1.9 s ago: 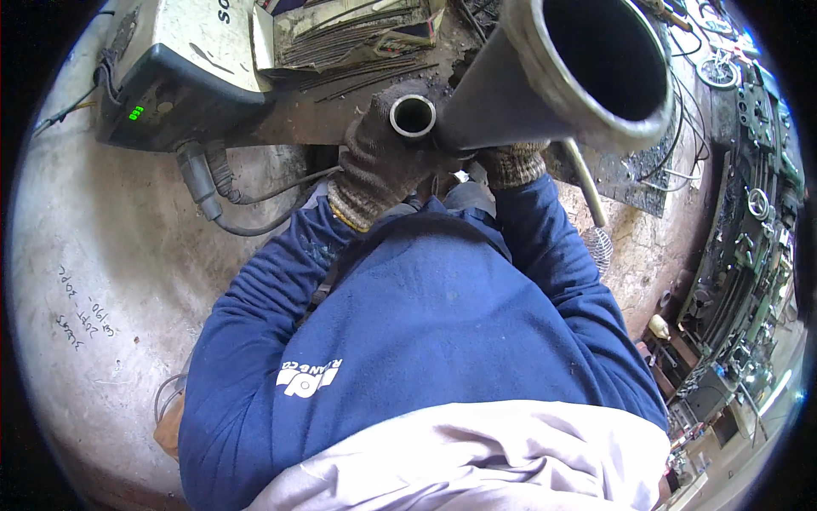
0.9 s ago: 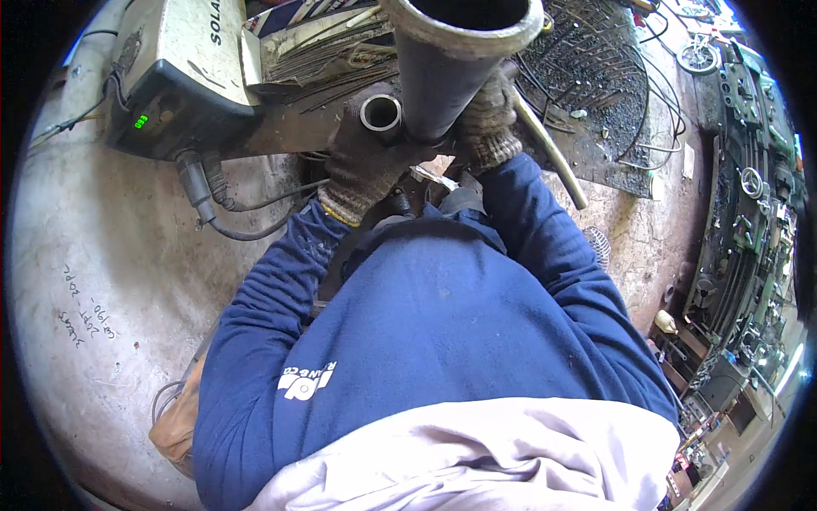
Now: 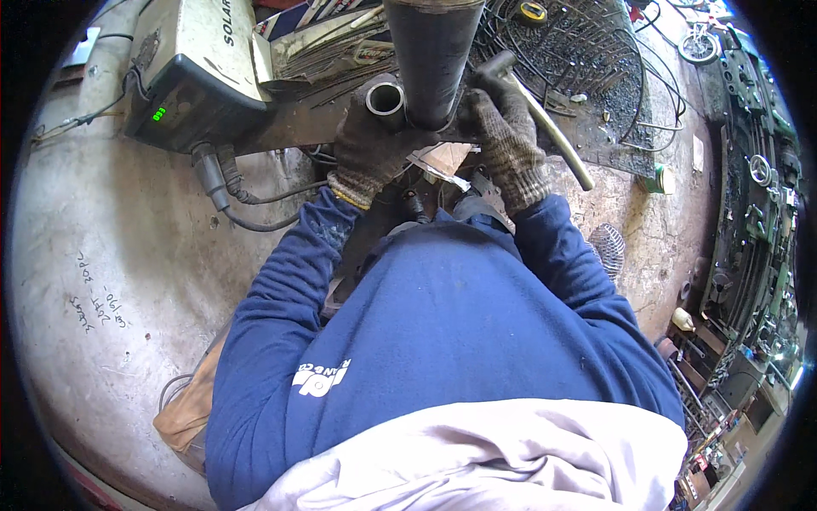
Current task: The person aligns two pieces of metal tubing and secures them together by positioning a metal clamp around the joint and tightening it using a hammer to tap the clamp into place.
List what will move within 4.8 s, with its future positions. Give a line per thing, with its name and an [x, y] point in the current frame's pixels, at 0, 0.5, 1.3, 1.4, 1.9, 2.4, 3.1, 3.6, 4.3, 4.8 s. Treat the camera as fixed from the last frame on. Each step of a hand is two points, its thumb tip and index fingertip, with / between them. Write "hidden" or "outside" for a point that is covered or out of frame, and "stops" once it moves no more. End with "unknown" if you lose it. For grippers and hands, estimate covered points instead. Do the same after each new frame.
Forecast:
thin curved metal rod: [434, 132] [423, 165] [411, 182] [420, 187] [409, 164] [420, 135] [418, 136] [418, 134] [421, 137] [424, 140]
left hand: [431, 135]/[399, 97] [432, 172]/[399, 132] [407, 169]/[417, 153] [408, 170]/[422, 157] [407, 165]/[416, 156] [409, 132]/[418, 126] [411, 135]/[417, 126] [412, 132]/[416, 120] [418, 128]/[430, 127] [411, 152]/[378, 119]
right hand: [479, 89]/[480, 77] [456, 125]/[449, 117] [475, 173]/[457, 155] [467, 179]/[451, 160] [446, 155]/[439, 146] [447, 119]/[445, 113] [446, 120]/[441, 115] [444, 121]/[441, 110] [443, 120]/[442, 110] [453, 118]/[447, 113]

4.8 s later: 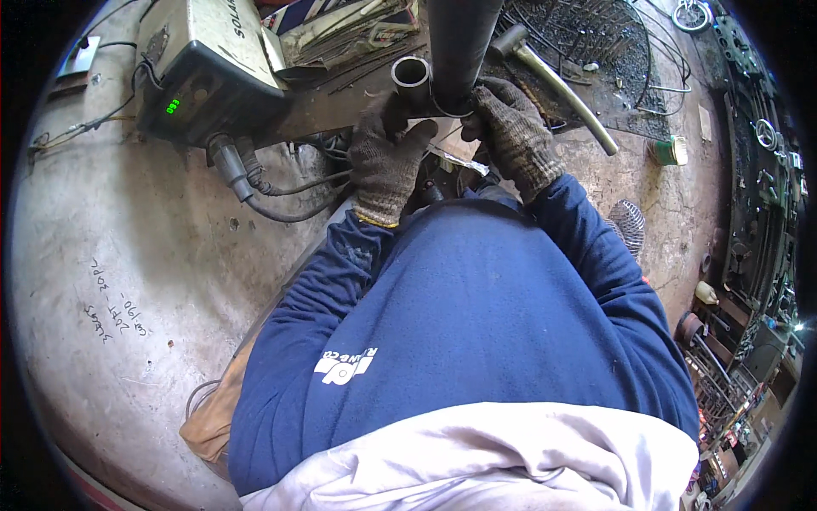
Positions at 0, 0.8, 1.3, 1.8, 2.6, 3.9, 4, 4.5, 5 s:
left hand: [438, 126]/[401, 97] [453, 121]/[410, 67] [450, 121]/[412, 71] [451, 120]/[414, 70] [446, 122]/[420, 79] [453, 118]/[423, 75] stops
right hand: [477, 91]/[469, 89] [476, 89]/[468, 85] [475, 86]/[468, 83] [477, 95]/[472, 87] [471, 92]/[466, 93] [474, 32]/[464, 32] [475, 35]/[467, 33] [476, 87]/[473, 81] [476, 84]/[469, 83]

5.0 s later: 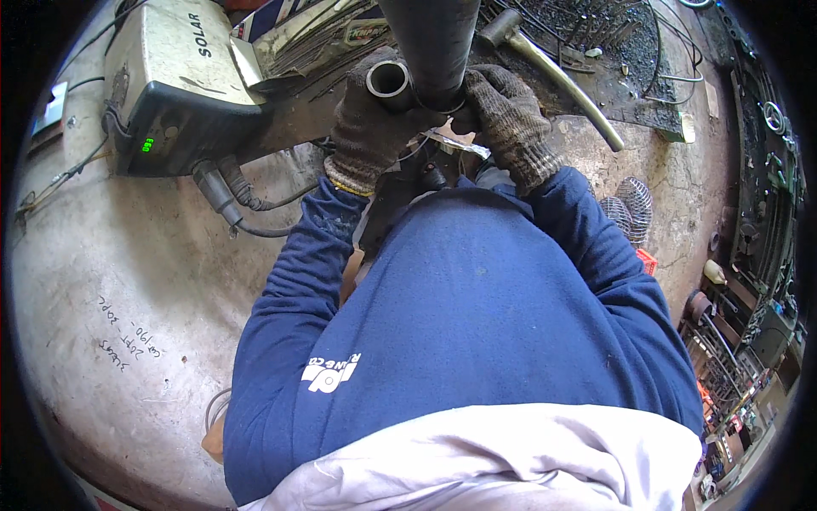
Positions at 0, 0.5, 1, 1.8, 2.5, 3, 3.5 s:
right hand: [464, 80]/[457, 76] [453, 16]/[449, 1] [421, 21]/[422, 1] [475, 102]/[480, 59] [444, 114]/[446, 65] [453, 98]/[461, 45] [500, 25]/outside

